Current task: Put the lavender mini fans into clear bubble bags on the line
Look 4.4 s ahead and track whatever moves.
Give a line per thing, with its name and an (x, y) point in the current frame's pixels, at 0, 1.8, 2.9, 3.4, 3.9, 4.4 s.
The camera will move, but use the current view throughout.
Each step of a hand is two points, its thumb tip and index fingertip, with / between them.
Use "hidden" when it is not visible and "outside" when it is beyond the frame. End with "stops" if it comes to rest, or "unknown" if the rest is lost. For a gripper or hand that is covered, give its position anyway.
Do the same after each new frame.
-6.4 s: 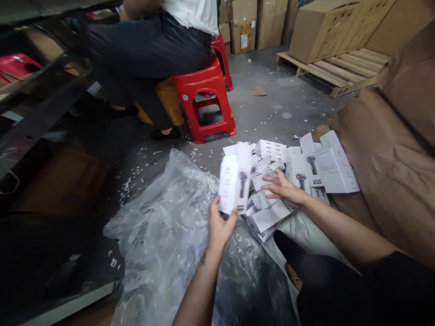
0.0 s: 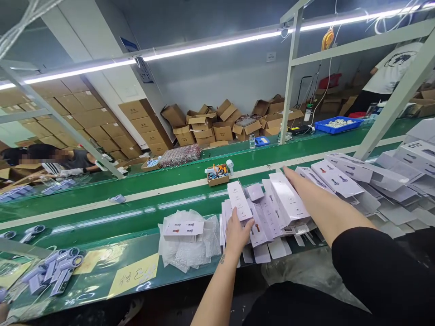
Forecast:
white fan box: (288, 197) (250, 154) hidden hidden hidden hidden
white fan box with colour icons: (239, 201) (217, 219) hidden hidden hidden hidden
left hand: (252, 220)/(236, 206) (200, 221)/(202, 223) unknown
right hand: (282, 164)/(281, 173) (249, 162)/(257, 145) unknown

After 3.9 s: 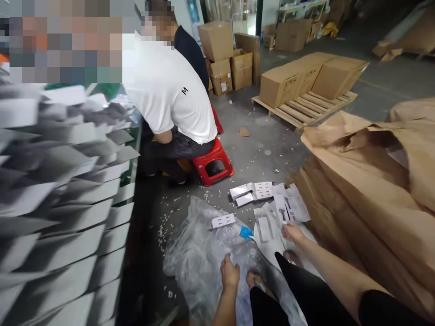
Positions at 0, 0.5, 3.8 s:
white fan box with open flaps: (223, 221) (223, 222) (232, 242)
left hand: (234, 265)/(230, 255) (229, 222)/(229, 213) (232, 240)/(230, 235)
right hand: (280, 227)/(277, 229) (246, 196)/(240, 186) unknown

